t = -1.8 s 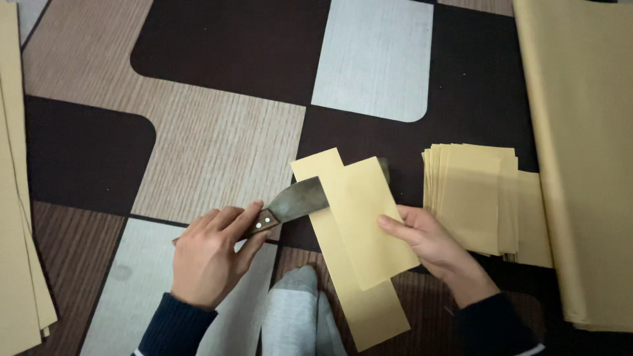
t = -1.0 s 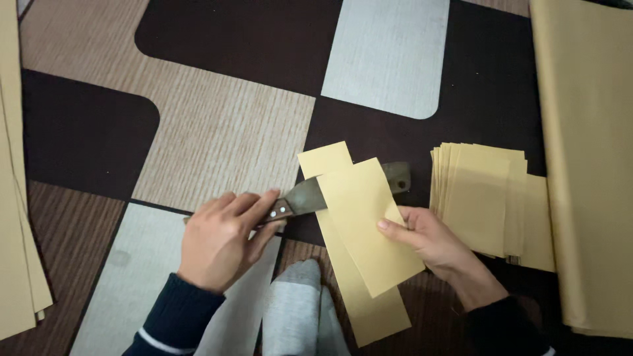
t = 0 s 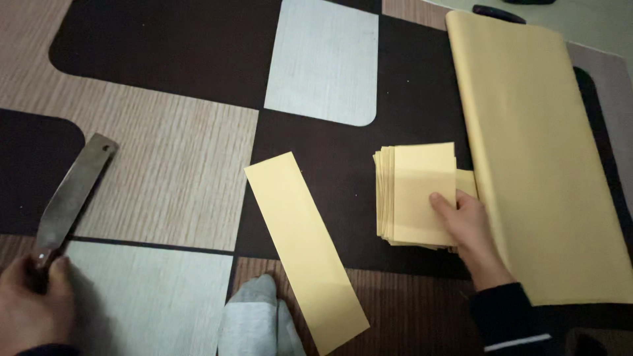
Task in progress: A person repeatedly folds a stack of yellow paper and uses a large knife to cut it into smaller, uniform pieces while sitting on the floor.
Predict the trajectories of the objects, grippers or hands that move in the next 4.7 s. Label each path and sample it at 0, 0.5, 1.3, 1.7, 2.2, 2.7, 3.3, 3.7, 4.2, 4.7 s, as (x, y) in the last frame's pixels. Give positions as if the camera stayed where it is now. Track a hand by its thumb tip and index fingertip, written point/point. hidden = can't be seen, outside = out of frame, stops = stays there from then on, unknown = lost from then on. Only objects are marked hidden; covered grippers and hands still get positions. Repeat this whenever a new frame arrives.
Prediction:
short yellow paper strip: (306, 249) (306, 254) (308, 250) (260, 239) (247, 230) (264, 235) (265, 236) stops
left hand: (60, 262)/(47, 265) (286, 229)/(287, 216) (262, 215)/(250, 234) (209, 207)/(211, 206) (207, 230)/(212, 199) (267, 267)/(292, 245) (270, 268)/(292, 245) (270, 268)/(292, 244) (226, 262)/(235, 223) (220, 243)/(232, 213)
right hand: (433, 195)/(433, 196) (408, 257)/(421, 252) (356, 299)/(347, 295) (336, 274)/(330, 277) (298, 234)/(306, 233) (302, 234)/(301, 231) (299, 231)/(300, 234) stops

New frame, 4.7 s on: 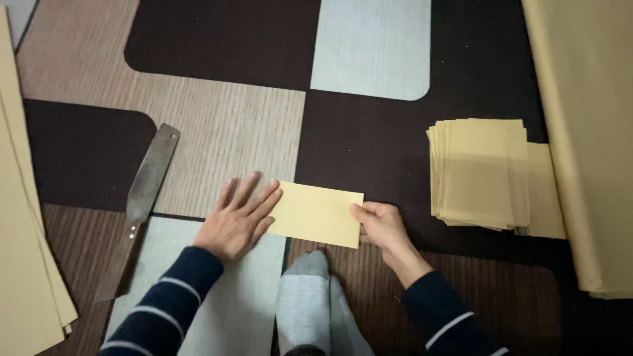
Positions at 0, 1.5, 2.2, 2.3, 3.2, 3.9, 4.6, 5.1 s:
large knife with wooden handle: (140, 203) (146, 198) (263, 225) (268, 223) (279, 224) (299, 221) (112, 269) (113, 273)
short yellow paper strip: (315, 214) (382, 211) (389, 217) (379, 222) (391, 235) (369, 254) (488, 167) (476, 173)
left hand: (272, 219)/(282, 191) (153, 239)/(131, 230) (241, 261)/(233, 233) (247, 258)/(237, 228) (266, 253)/(256, 223) (289, 243)/(281, 214) (129, 293)/(107, 292) (30, 320)/outside
right hand: (350, 206)/(349, 210) (390, 203)/(377, 203) (395, 206)/(382, 210) (390, 211)/(377, 217) (397, 226)/(388, 229) (373, 240)/(365, 246) (498, 158)/(509, 172) (484, 157)/(520, 131)

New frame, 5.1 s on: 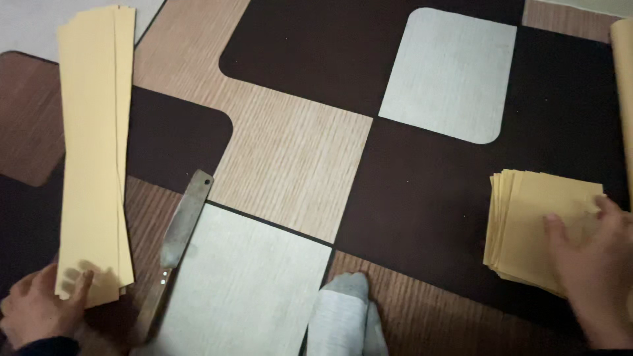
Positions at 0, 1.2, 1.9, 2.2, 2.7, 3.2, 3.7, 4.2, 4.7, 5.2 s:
long yellow paper strip: (91, 163) (221, 186) (240, 196) (241, 195) (247, 196) (255, 201) (263, 189) (340, 220) stops
left hand: (90, 275)/(57, 265) (326, 233)/(326, 236) (295, 246)/(304, 257) (301, 243)/(309, 257) (324, 242)/(338, 264) (285, 221)/(290, 222) (186, 141)/(185, 159) (321, 241)/(344, 225) (317, 241)/(338, 224) (317, 241)/(337, 223)
right hand: (552, 218)/(599, 199) (325, 286)/(339, 239) (394, 259)/(384, 251) (409, 249)/(413, 259) (402, 252)/(395, 251) (417, 274)/(407, 268) (413, 260)/(405, 257) (407, 262)/(405, 260) (414, 252)/(404, 257) (412, 253)/(405, 257)

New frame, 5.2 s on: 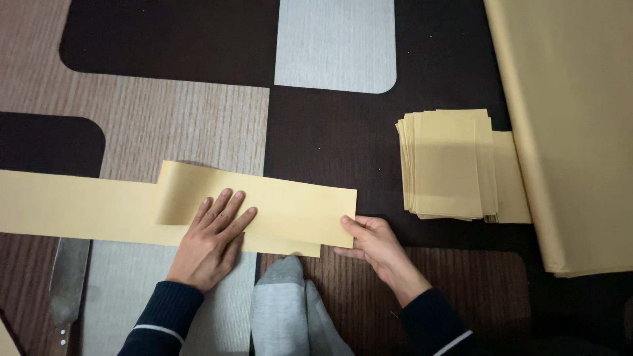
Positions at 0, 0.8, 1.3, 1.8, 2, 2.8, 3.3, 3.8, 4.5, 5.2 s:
large knife with wooden handle: (66, 301) (66, 301) (66, 301) (66, 301) (66, 301) (66, 301) (70, 298) (106, 319) (215, 250) (233, 217)
long yellow paper strip: (259, 206) (262, 207) (261, 209) (262, 209) (266, 210) (308, 240) (345, 229) (374, 220) (373, 220) (359, 221)
left hand: (242, 234)/(257, 210) (180, 217)/(181, 188) (163, 215)/(170, 183) (158, 207)/(172, 175) (162, 204)/(164, 172) (280, 209)/(273, 207) (98, 329)/(52, 316) (142, 347)/(114, 342) (203, 290)/(186, 266) (226, 250)/(205, 221)
right hand: (340, 217)/(337, 222) (342, 216)/(342, 220) (343, 217)/(340, 220) (345, 217)/(343, 220) (348, 222)/(340, 222) (365, 245)/(376, 186) (347, 213)/(340, 214) (374, 194)/(367, 205) (377, 199)/(365, 205) (362, 206)/(355, 213)

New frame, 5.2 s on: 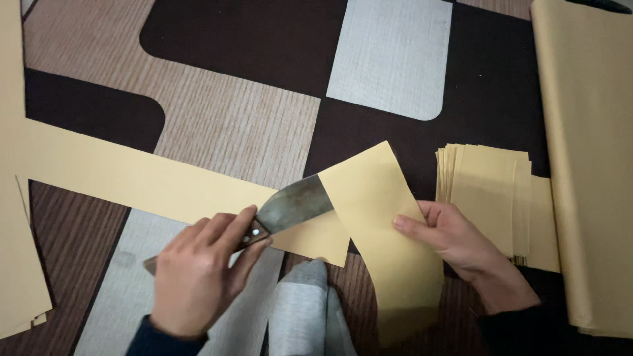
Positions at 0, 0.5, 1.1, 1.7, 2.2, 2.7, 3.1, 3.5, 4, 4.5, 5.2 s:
large knife with wooden handle: (282, 211) (281, 203) (246, 182) (112, 213) stops
long yellow paper strip: (391, 237) (380, 232) (380, 238) (353, 230) (342, 226) (308, 205) (272, 203) (301, 213) (306, 213) (298, 223) (299, 225)
short yellow paper strip: hidden hidden hidden hidden hidden (360, 206) (357, 227) stops
left hand: (268, 241)/(253, 210) (266, 232)/(253, 202) (224, 217)/(212, 187) (227, 220)/(210, 200) (295, 191)/(293, 207) (252, 181)/(255, 189) (184, 196)/(177, 183) (308, 249)/(320, 225) (310, 247)/(324, 226) (255, 247)/(274, 211) (263, 248)/(275, 211)
right hand: (396, 224)/(388, 229) (388, 226)/(379, 231) (387, 237)/(382, 246) (348, 204)/(346, 205) (353, 189)/(344, 207) (357, 196)/(363, 167) (351, 214)/(349, 213) (333, 218)/(328, 220) (337, 218)/(328, 219) (331, 220)/(328, 221) (331, 222)/(326, 224)

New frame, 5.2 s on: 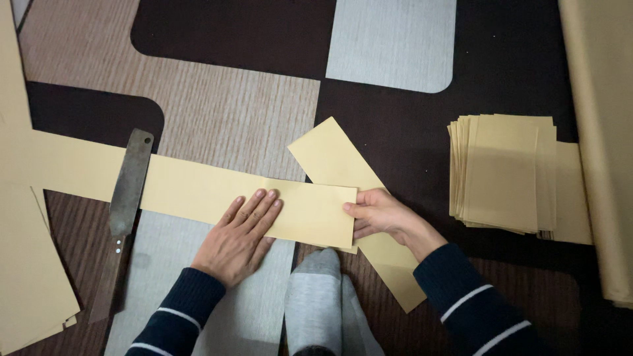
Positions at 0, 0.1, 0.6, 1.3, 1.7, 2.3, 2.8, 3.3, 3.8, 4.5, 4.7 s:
large knife with wooden handle: (124, 216) (124, 216) (124, 216) (124, 216) (124, 216) (125, 215) (173, 195) (260, 220) (258, 220) (260, 219) (290, 212)
long yellow paper strip: (308, 214) (308, 213) (305, 213) (306, 212) (319, 222) (367, 204) (392, 192) (403, 192) (398, 194) (384, 201) (375, 211)
left hand: (273, 239)/(282, 202) (277, 240)/(281, 202) (263, 219)/(271, 193) (267, 211)/(272, 183) (275, 205)/(284, 214) (164, 234)/(134, 222) (170, 245)/(156, 235) (236, 260)/(225, 230) (235, 260)/(224, 231) (240, 256)/(229, 228) (273, 242)/(260, 216)
right hand: (341, 208)/(336, 211) (340, 208)/(337, 210) (339, 206)/(338, 207) (341, 205)/(341, 203) (371, 221)/(357, 213) (374, 196)/(366, 198) (405, 184)/(392, 182) (417, 185)/(398, 184) (414, 186)/(396, 183) (399, 195)/(389, 199) (385, 206)/(379, 211)

